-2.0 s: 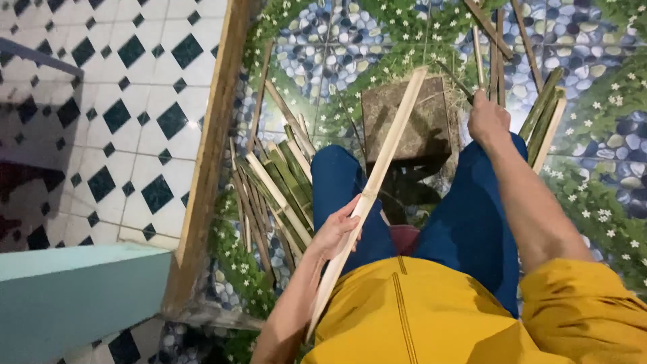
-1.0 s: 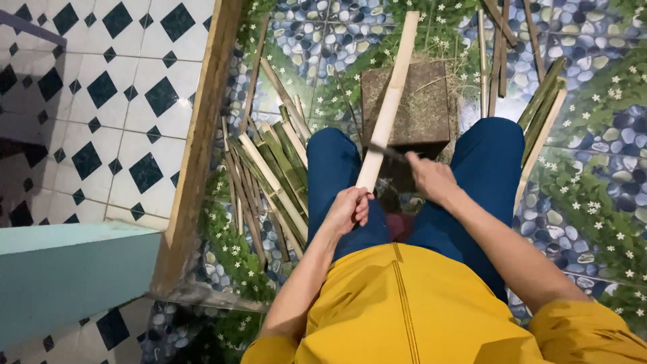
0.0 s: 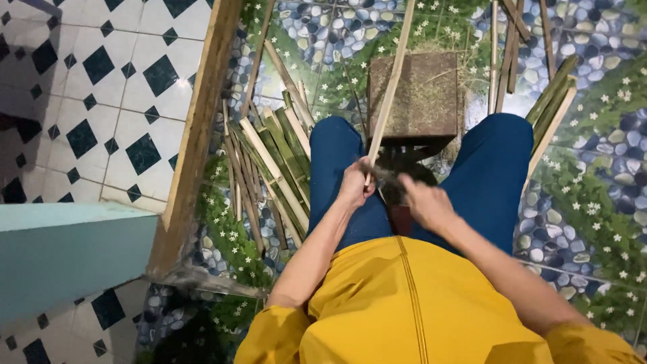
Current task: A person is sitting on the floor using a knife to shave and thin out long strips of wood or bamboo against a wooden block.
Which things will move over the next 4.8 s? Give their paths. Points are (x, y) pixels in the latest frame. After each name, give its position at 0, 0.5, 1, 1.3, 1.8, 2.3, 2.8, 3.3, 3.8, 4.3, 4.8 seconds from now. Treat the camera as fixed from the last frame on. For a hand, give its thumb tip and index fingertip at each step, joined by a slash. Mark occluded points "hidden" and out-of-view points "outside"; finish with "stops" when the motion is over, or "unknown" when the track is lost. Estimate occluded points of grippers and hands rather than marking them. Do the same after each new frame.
long pale bamboo strip: (391, 91) (393, 91) (394, 90) (393, 88) (397, 90) (397, 94) (397, 97) (407, 95) (404, 102) (405, 97) (413, 92)
dark-bladed knife: (388, 177) (390, 161) (394, 154) (375, 175) (389, 156) (375, 165) (386, 145) (406, 148) (407, 138) (397, 157) (400, 154)
left hand: (367, 161)/(375, 160) (366, 160)/(375, 159) (365, 160)/(374, 159) (365, 159)/(374, 157) (365, 162)/(374, 161) (363, 169)/(371, 169) (364, 169)/(376, 167) (375, 175)/(375, 171) (374, 178)/(375, 174) (378, 180)/(378, 165) (380, 185)/(378, 165)
right hand: (409, 197)/(402, 180) (408, 178)/(402, 165) (408, 173)/(404, 161) (401, 194)/(393, 180) (408, 172)/(403, 162) (402, 185)/(393, 170) (408, 167)/(404, 155) (424, 170)/(422, 158) (422, 157)/(421, 150) (422, 175)/(415, 161) (423, 171)/(416, 158)

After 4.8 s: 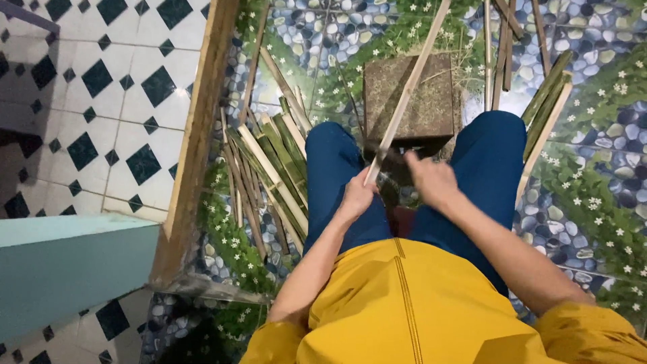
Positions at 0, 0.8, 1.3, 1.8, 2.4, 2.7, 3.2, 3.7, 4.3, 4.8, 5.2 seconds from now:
dark-bladed knife: (395, 156) (406, 129) (409, 122) (405, 137) (413, 110) (417, 111) (402, 137) (404, 144) (393, 164) (380, 156) (376, 174)
left hand: (377, 188)/(375, 168) (369, 170)/(366, 166) (371, 183)/(370, 167) (373, 182)/(373, 171) (371, 181)/(369, 169) (372, 183)/(371, 167) (366, 170)/(368, 166) (371, 180)/(370, 168) stops
right hand: (420, 172)/(411, 160) (422, 142)/(425, 142) (428, 136)/(428, 138) (423, 154)/(414, 141) (428, 126)/(430, 123) (435, 133)/(436, 124) (425, 157)/(422, 149) (425, 158)/(424, 154) (420, 179)/(412, 171) (410, 167)/(401, 154) (407, 188)/(398, 177)

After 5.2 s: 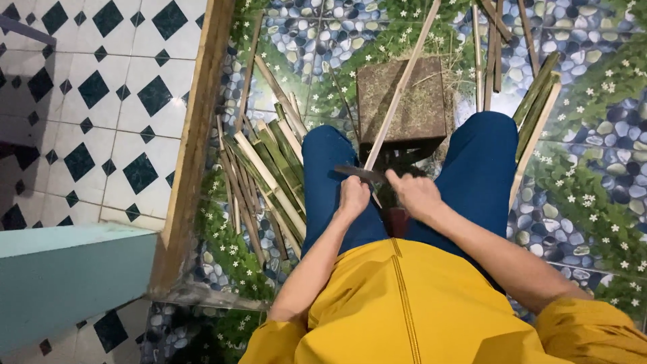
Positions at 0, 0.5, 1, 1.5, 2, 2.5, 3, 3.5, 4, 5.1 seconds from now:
dark-bladed knife: (370, 175) (375, 167) (395, 149) (412, 116) (382, 155) (393, 140) (409, 133) (367, 182) (398, 138) (382, 148)
right hand: (401, 188)/(392, 177) (405, 180)/(396, 170) (417, 163)/(413, 154) (424, 140)/(426, 129) (409, 164)/(402, 151) (415, 155)/(410, 140) (424, 153)/(424, 140) (396, 199)/(389, 189) (420, 158)/(414, 144) (406, 159)/(403, 159)

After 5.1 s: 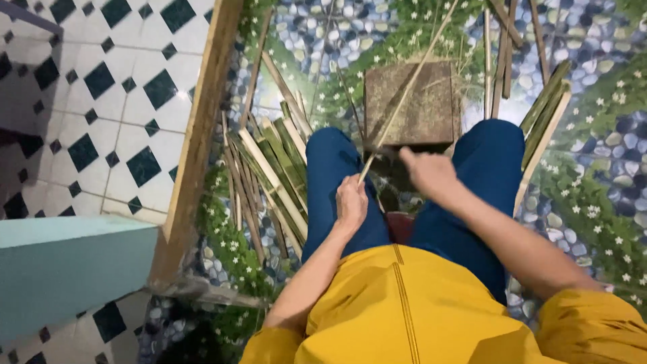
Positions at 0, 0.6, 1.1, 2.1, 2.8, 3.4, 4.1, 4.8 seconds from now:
dark-bladed knife: (389, 152) (379, 164) (414, 116) (402, 157) (375, 188) (375, 184) (392, 151) (365, 190)
left hand: (360, 181)/(363, 178) (360, 179)/(363, 175) (361, 180)/(364, 177) (367, 170)/(368, 166) (363, 165)/(368, 166) (361, 169)/(369, 170) (360, 167)/(372, 166) (357, 165)/(366, 162)
right hand: (413, 164)/(410, 164) (407, 178)/(399, 170) (430, 134)/(426, 127) (413, 175)/(415, 166) (399, 207)/(389, 189) (403, 203)/(395, 192) (413, 174)/(410, 157) (389, 209)/(383, 194)

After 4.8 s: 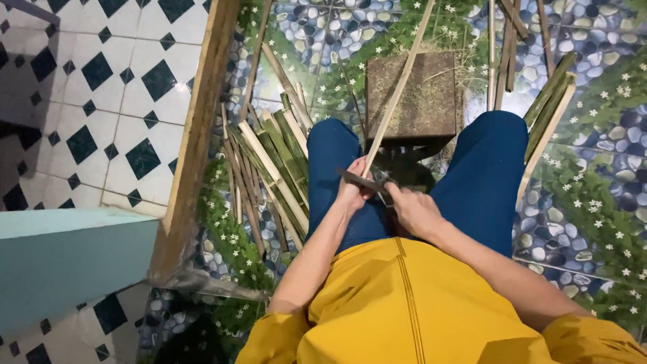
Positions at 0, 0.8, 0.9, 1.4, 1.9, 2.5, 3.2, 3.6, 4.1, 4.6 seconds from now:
long pale bamboo strip: (398, 89) (401, 88) (400, 91) (399, 90) (399, 113) (386, 117) (385, 128) (387, 134) (388, 147) (388, 151)
dark-bladed knife: (371, 185) (374, 185) (391, 164) (420, 122) (412, 106) (392, 174) (409, 124) (430, 114) (420, 103) (422, 105)
left hand: (363, 160)/(372, 157) (365, 159)/(373, 157) (364, 160)/(372, 158) (363, 161)/(372, 160) (376, 185)/(380, 184) (370, 158)/(375, 152) (370, 164)/(375, 158) (370, 170)/(375, 163) (379, 198)/(378, 181) (380, 197)/(381, 185)
right hand: (396, 204)/(389, 189) (399, 200)/(391, 185) (411, 180)/(405, 167) (429, 143)/(425, 134) (392, 141)/(409, 132) (409, 191)/(405, 175) (427, 146)/(429, 140) (445, 139)/(445, 132) (402, 132)/(408, 125) (401, 131)/(407, 129)

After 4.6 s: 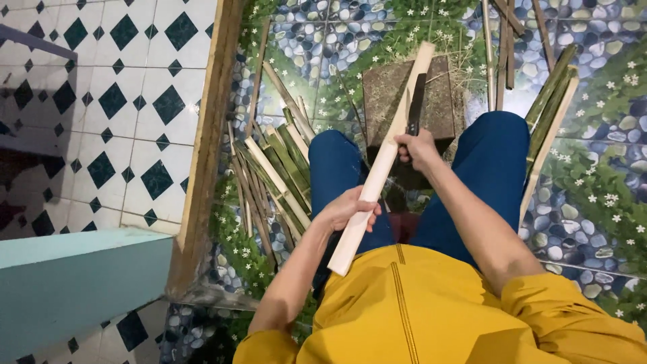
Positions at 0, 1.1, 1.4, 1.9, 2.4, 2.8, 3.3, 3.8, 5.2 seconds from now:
long pale bamboo strip: (384, 159) (366, 197) (363, 188) (357, 200) (358, 204) (353, 209) (354, 210) (361, 216) (358, 217)
dark-bladed knife: (416, 111) (403, 177) (385, 185) (379, 195) (388, 177) (396, 170) (426, 119) (437, 96) (444, 88)
left hand: (378, 205)/(379, 193) (373, 186)/(378, 173) (364, 187)/(368, 181) (360, 195)/(365, 177) (361, 201)/(365, 180) (356, 205)/(357, 184) (356, 214)/(359, 191) (360, 223)/(363, 199) (358, 224)/(361, 200)
right hand: (397, 138)/(402, 136) (421, 193)/(416, 176) (415, 199)/(404, 183) (409, 211)/(401, 198) (412, 193)/(406, 180) (417, 184)/(413, 175) (435, 145)/(439, 133) (455, 123)/(459, 115) (458, 110)/(458, 104)

